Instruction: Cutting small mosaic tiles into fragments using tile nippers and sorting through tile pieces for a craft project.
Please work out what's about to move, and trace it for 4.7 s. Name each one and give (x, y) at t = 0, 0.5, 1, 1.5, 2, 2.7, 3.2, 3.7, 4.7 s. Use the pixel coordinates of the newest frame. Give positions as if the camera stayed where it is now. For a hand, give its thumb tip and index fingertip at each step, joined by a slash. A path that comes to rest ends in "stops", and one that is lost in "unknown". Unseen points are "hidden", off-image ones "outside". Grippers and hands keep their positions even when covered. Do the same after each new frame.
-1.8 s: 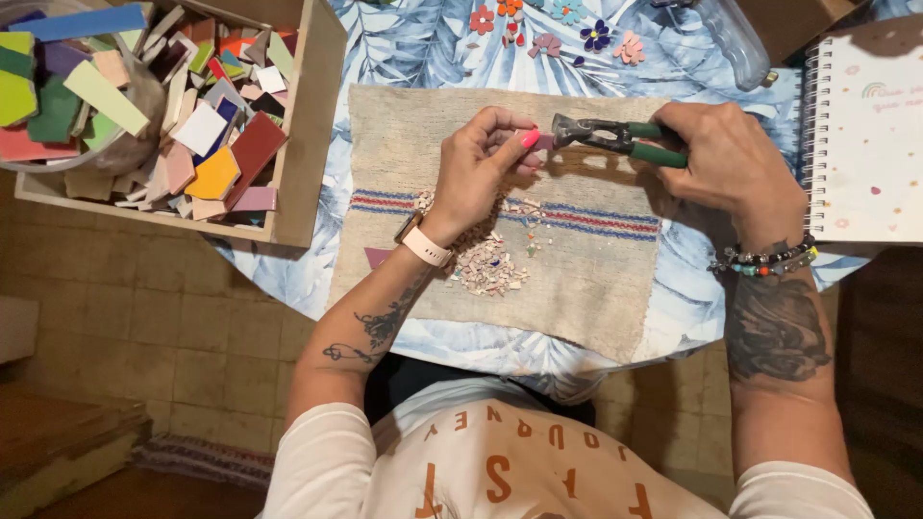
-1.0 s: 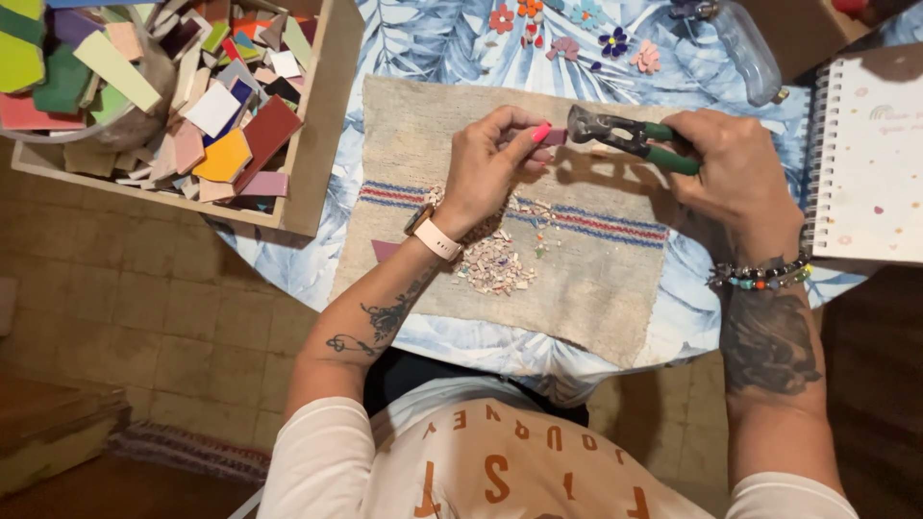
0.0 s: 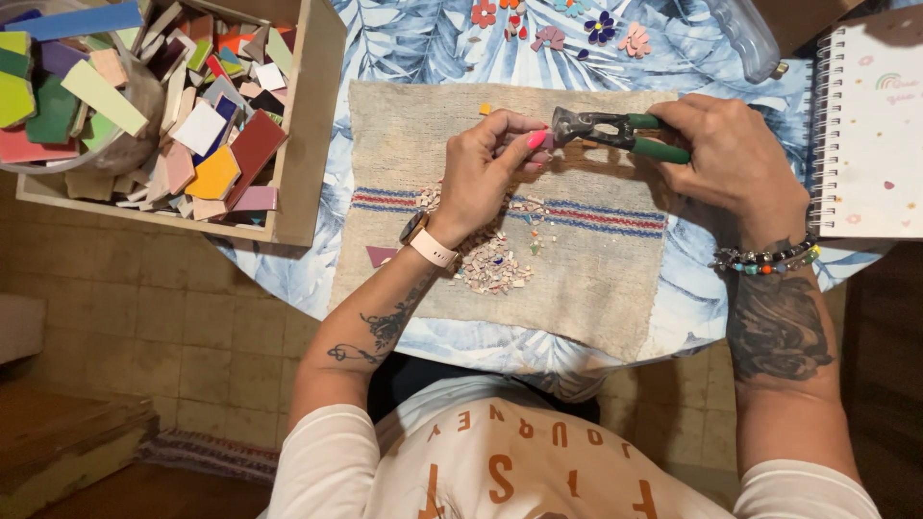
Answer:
left hand: (538, 133)/(543, 132) (537, 133)/(544, 130) (538, 133)/(543, 132) (539, 134)/(542, 130) (530, 129)/(533, 128) (542, 131)/(544, 130) (542, 134)/(543, 130) (514, 115)/(541, 106) (517, 124)/(558, 124)
right hand: (653, 149)/(651, 122) (650, 150)/(652, 123) (658, 148)/(658, 127) (654, 149)/(662, 134) (652, 139)/(664, 135) (656, 153)/(654, 124) (643, 152)/(651, 125) (661, 152)/(658, 138) (620, 154)/(660, 139)

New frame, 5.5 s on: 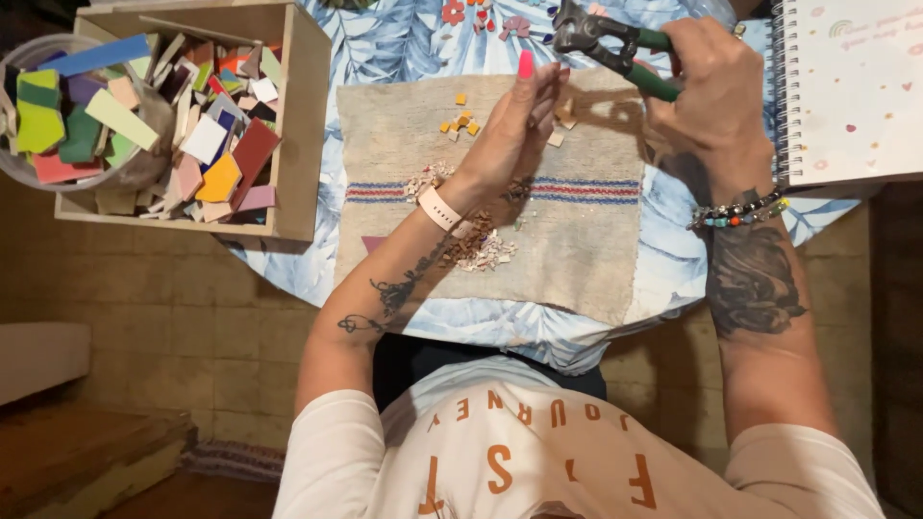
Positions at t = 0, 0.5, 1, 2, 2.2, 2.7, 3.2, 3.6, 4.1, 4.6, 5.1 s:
green-handled tile nippers: (617, 48) (663, 45) (664, 47) (500, 247) (495, 252) (494, 249) (495, 245) (508, 240) (499, 234) stops
angular mauve tile piece: (372, 244) (372, 244) (370, 255) (394, 249) (391, 257) (392, 254) (401, 249) (413, 243) stops
left hand: (523, 79)/(556, 62) (339, 208)/(343, 188) (358, 260)/(355, 255) (379, 261)/(384, 240) (376, 266)/(378, 247) (375, 265)/(375, 247) (385, 262)/(387, 245) (398, 255)/(401, 241) (389, 251)/(393, 236) stops
right hand: (646, 63)/(662, 43) (666, 74)/(698, 69) (670, 71)/(698, 65) (524, 264)/(517, 229) (516, 269)/(512, 228) (513, 266)/(514, 235) (515, 252)/(528, 247) (533, 251)/(544, 244) (526, 250)/(521, 212) stops

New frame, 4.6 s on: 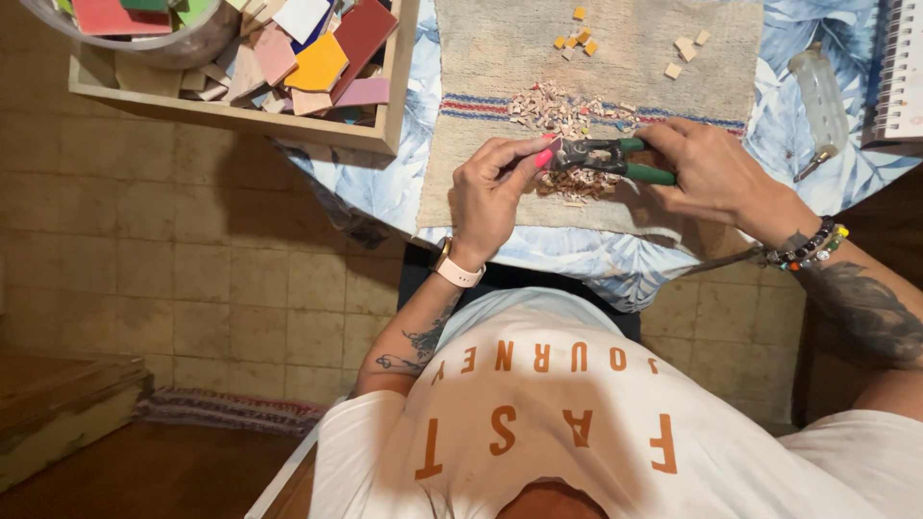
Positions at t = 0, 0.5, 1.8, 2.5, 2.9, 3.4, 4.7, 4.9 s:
green-handled tile nippers: (614, 157) (614, 156) (627, 150) (612, 104) (731, 37) (751, 29) (641, 143) (638, 144)
angular mauve tile piece: (552, 148) (550, 148) (542, 144) (580, 158) (572, 163) (569, 155) (562, 150) (565, 158)
triangular cream-backed tile fragment: hidden hidden hidden (589, 153) (691, 80) (694, 88) stops
left hand: (543, 157)/(545, 140) (542, 155)/(544, 138) (536, 153)/(539, 137) (578, 165)/(579, 154) (565, 164)/(567, 142) (565, 172)/(565, 138) (557, 165)/(560, 134) (556, 168)/(556, 139)
right hand: (646, 174)/(638, 136) (645, 171)/(637, 141) (651, 165)/(644, 142) (597, 158)/(602, 132) (697, 75)/(705, 64) (750, 68)/(747, 34) (662, 170)/(658, 138) (663, 171)/(660, 138)

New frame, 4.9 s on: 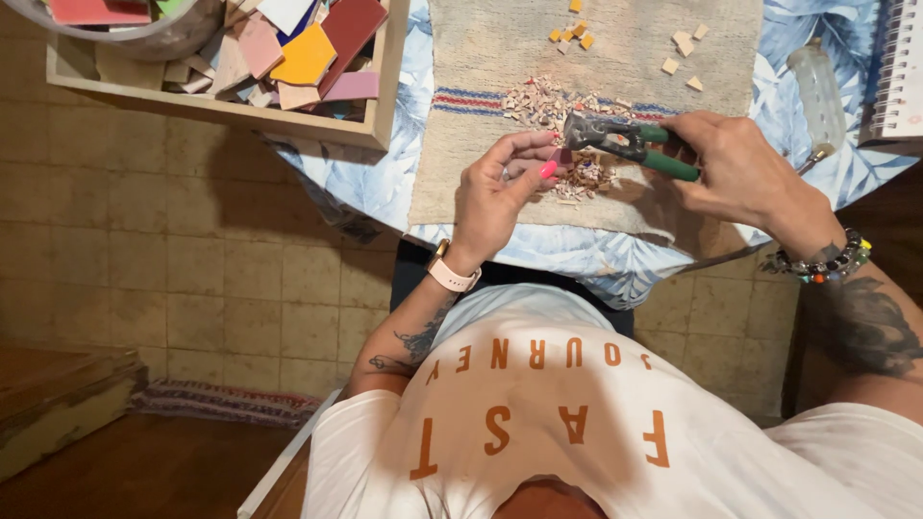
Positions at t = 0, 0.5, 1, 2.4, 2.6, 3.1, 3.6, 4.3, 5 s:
green-handled tile nippers: (635, 141) (633, 142) (630, 148) (621, 152) (623, 152) (624, 151) (625, 147) (619, 151) (617, 157)
angular mauve tile piece: (560, 156) (550, 147) (552, 149) (545, 148) stops
left hand: (550, 166)/(551, 137) (539, 160)/(547, 131) (544, 164)/(550, 136) (540, 163)/(543, 133) (539, 163)/(543, 133) (538, 162)/(539, 132) (541, 161)/(538, 124) (536, 161)/(517, 126) (537, 160)/(515, 127)
right hand: (659, 169)/(657, 135) (656, 168)/(654, 133) (647, 176)/(650, 144) (651, 173)/(646, 151) (657, 174)/(646, 150) (658, 173)/(647, 149) (652, 169)/(643, 131) (658, 176)/(645, 143) (647, 177)/(645, 163)

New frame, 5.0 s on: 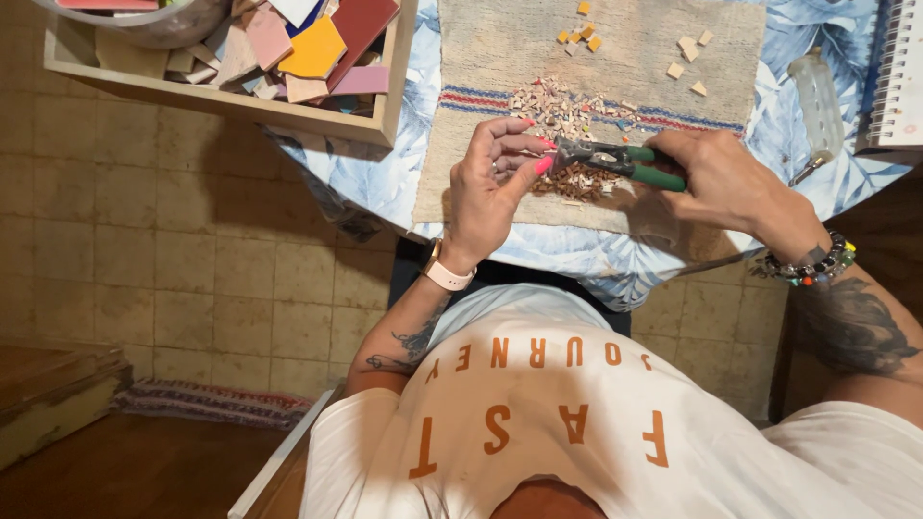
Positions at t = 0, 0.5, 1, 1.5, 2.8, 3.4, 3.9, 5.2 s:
left hand: (548, 160)/(526, 127) (547, 161)/(525, 129) (544, 163)/(525, 130) (543, 164)/(523, 129) (537, 161)/(518, 129) (529, 160)/(513, 130) (534, 164)/(518, 136) (537, 161)/(520, 137)

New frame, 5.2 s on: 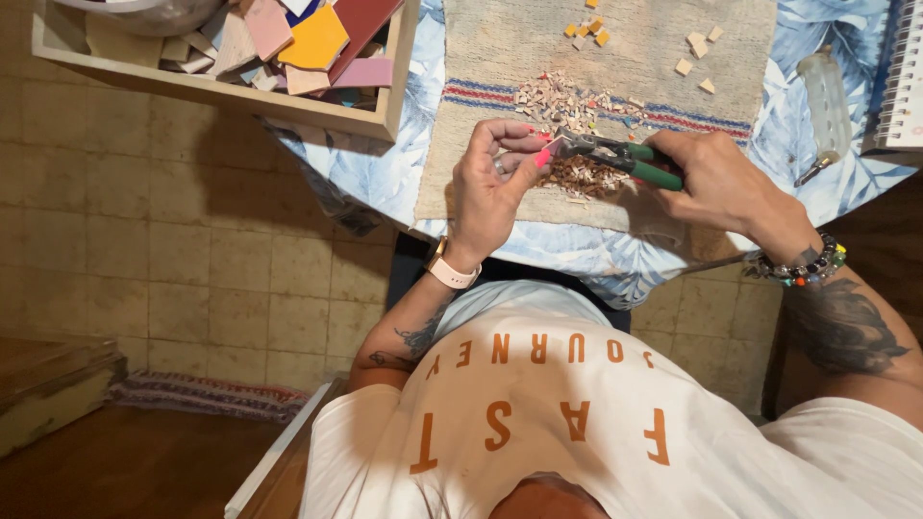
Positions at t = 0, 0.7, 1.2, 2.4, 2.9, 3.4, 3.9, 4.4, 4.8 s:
green-handled tile nippers: (623, 157) (622, 158) (624, 166) (844, 123) (867, 141) outside (920, 160) outside (671, 64)
angular mauve tile piece: (552, 147) (552, 147) (551, 158) (666, 76) (693, 69) (718, 62) (718, 62) (718, 62) hidden
left hand: (543, 157)/(527, 132) (543, 158)/(526, 134) (523, 131)/(572, 117) (694, 28)/(715, 52) outside/(788, 17) (756, 138)/(773, 114) (699, 272)/(751, 224) (614, 47)/outside (599, 43)/(625, 24)
right hand: (649, 179)/(657, 173) (646, 182)/(656, 177) (648, 190)/(665, 185) (778, 155)/(754, 156) (802, 164)/(780, 170) (871, 200)/(855, 198) (838, 171)/(829, 164) (742, 20)/outside (645, 89)/(700, 21)

